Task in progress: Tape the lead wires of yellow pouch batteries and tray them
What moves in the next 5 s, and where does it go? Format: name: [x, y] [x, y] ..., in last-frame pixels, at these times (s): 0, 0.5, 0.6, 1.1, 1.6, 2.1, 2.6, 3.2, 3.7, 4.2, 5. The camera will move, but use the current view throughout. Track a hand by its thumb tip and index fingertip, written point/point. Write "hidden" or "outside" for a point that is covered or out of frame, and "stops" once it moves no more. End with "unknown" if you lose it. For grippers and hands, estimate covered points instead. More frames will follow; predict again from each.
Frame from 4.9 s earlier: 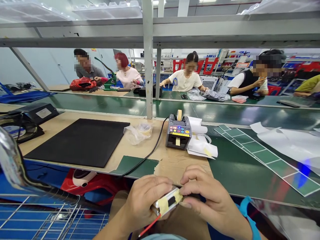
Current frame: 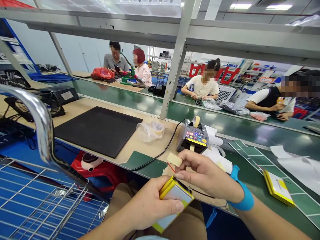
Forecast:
yellow pouch battery with lead wires: [171, 203] [172, 207] [174, 208] [175, 211] [175, 210] [176, 199] [175, 189] [176, 194] [175, 185] [175, 189] [176, 194]
strip of beige masking tape: [174, 160] [190, 186] [190, 187] [189, 187] [186, 186] [184, 189] [183, 187] [188, 195] [177, 180] [184, 182] [183, 187]
left hand: [185, 207]/[181, 196] [186, 210]/[182, 199] [188, 213]/[183, 201] [190, 218]/[183, 206] [188, 219]/[182, 206] [185, 213]/[181, 202] [185, 200]/[184, 189] [184, 199]/[183, 190] [185, 196]/[183, 186] [181, 194]/[183, 186] [184, 199]/[184, 183]
right hand: [175, 176]/[176, 171] [191, 190]/[207, 189] [190, 193]/[202, 189] [188, 193]/[202, 189] [185, 190]/[198, 188] [188, 190]/[182, 161] [189, 193]/[185, 175] [184, 192]/[182, 195] [195, 190]/[190, 189] [191, 191]/[186, 188] [189, 198]/[185, 194]

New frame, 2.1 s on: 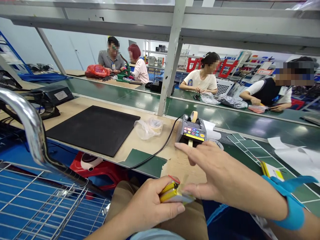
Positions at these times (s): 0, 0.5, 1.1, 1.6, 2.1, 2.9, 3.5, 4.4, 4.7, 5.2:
yellow pouch battery with lead wires: [175, 195] [173, 185] [174, 189] [173, 181] [173, 184] [174, 190] [175, 191] [175, 191] [172, 190] [172, 185]
strip of beige masking tape: [182, 185] [181, 182] [186, 190] [176, 175] [182, 178] [181, 182] [181, 195] [180, 189] [174, 183] [171, 187]
left hand: [183, 207]/[180, 197] [183, 195]/[182, 184] [182, 194]/[182, 186] [183, 191]/[181, 181] [180, 189]/[181, 181] [183, 195]/[182, 178] [181, 197]/[182, 181] [184, 202]/[185, 193] [185, 200]/[182, 195] [177, 194]/[178, 177]
right hand: [185, 185]/[179, 157] [187, 188]/[182, 170] [181, 187]/[180, 191] [193, 185]/[187, 184] [188, 187]/[183, 184] [186, 194]/[182, 190] [188, 202]/[183, 198] [190, 187]/[182, 186] [191, 197]/[177, 189] [209, 165]/[203, 159]

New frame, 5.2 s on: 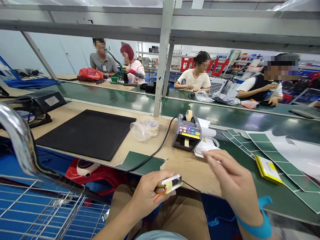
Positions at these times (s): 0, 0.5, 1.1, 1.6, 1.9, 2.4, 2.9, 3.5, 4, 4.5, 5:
yellow pouch battery with lead wires: [169, 185] [162, 179] [159, 185] [163, 197] [164, 197] [164, 199] [165, 193] [164, 191] [166, 190] [167, 192] [168, 194]
strip of beige masking tape: [169, 187] [162, 178] [160, 170] [164, 181] [167, 182] [167, 183] [167, 185] [166, 178] [168, 180] [171, 184] [174, 192]
strip of beige masking tape: [186, 142] [186, 142] [185, 154] [176, 154] [192, 194] [182, 189] [181, 184] [189, 178] [183, 185] [185, 184] [186, 188]
left hand: [174, 194]/[174, 176] [167, 183]/[167, 171] [168, 184]/[167, 174] [174, 201]/[172, 189] [175, 203]/[173, 192] [175, 205]/[171, 195] [173, 204]/[172, 189] [172, 195]/[172, 185] [173, 200]/[174, 189] stops
right hand: [203, 163]/[197, 157] [191, 149]/[186, 152] [187, 170]/[188, 163] [185, 176]/[181, 163] [194, 191]/[204, 195] [185, 190]/[191, 193] [184, 188]/[182, 173] [191, 180]/[197, 182] [189, 186]/[193, 188] [189, 188]/[193, 187] [190, 194]/[184, 178]

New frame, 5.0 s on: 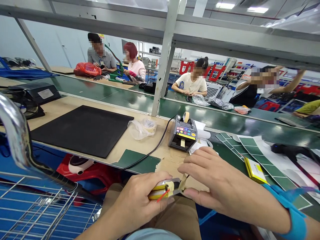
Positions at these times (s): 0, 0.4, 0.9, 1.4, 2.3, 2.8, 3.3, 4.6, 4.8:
yellow pouch battery with lead wires: [165, 189] [161, 182] [176, 180] [185, 181] [179, 180] [184, 182] [194, 186] [227, 202] [240, 206]
strip of beige masking tape: [170, 188] [163, 176] hidden hidden [181, 168] [185, 183] [191, 180] [227, 203] [238, 210]
strip of beige masking tape: [182, 184] [178, 173] [188, 177] [205, 184] [196, 166] [200, 178] [212, 188] [238, 196] [253, 206]
left hand: [169, 196]/[172, 184] [169, 189]/[171, 179] unknown
right hand: [186, 189]/[181, 174] [191, 171]/[183, 161] [187, 188]/[182, 179] [200, 185]/[198, 179] [204, 178]/[197, 169] [220, 181]/[220, 168] [219, 185]/[217, 190] [246, 203]/[241, 200] [264, 210]/[262, 212]

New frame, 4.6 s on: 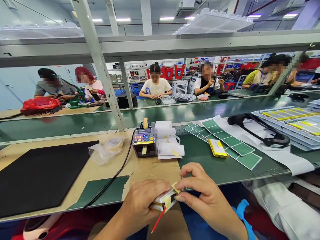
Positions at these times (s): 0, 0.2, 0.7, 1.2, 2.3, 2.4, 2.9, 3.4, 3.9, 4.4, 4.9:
yellow pouch battery with lead wires: [165, 200] [177, 198] [200, 184] [202, 185] [154, 187] [155, 187] [163, 185] [165, 185] [164, 182] [159, 182] [153, 186]
strip of beige masking tape: [167, 201] [179, 202] [198, 187] [197, 179] [156, 181] [157, 181] [160, 185] [164, 187] [159, 181] [156, 171] [154, 180]
strip of beige masking tape: [175, 189] [188, 192] [211, 179] [215, 183] [166, 181] [167, 181] [174, 181] [176, 180] [173, 179] [169, 172] [163, 181]
left hand: [169, 202]/[174, 190] [179, 201]/[185, 188] [202, 194]/[205, 177] [210, 197]/[204, 190] [162, 197]/[164, 186] [163, 196]/[165, 183] [166, 193]/[167, 178] [169, 190]/[170, 177] [169, 190]/[170, 182] [165, 183]/[165, 179] [161, 191]/[161, 186]
right hand: [178, 194]/[176, 192] [193, 193]/[191, 196] [213, 182]/[212, 179] [222, 179]/[217, 187] [173, 192]/[162, 183] [172, 194]/[162, 184] [185, 169]/[175, 170] [175, 178]/[174, 177] [179, 176]/[173, 171] [178, 175]/[176, 162] [166, 190]/[158, 183]

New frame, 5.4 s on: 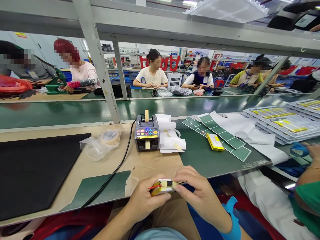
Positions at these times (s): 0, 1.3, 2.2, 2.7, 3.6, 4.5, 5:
yellow pouch battery with lead wires: [162, 187] [162, 201] [164, 203] [165, 209] [163, 214] [156, 200] [158, 209]
strip of beige masking tape: [163, 184] [165, 207] [164, 202] [168, 210] [161, 214] [154, 185] [159, 188]
strip of beige masking tape: [175, 185] [175, 194] [177, 199] [178, 201] [177, 210] [182, 196] [173, 181]
left hand: [169, 194]/[170, 187] [162, 199]/[167, 190] [169, 214]/[170, 199] [167, 210]/[172, 198] [166, 228]/[168, 208] [163, 203]/[161, 197] [167, 211]/[165, 201]
right hand: [177, 185]/[173, 184] [174, 186]/[174, 193] [204, 176]/[201, 182] [178, 196]/[181, 204] [186, 202]/[186, 213] [195, 196]/[191, 195] [175, 187]/[177, 176]

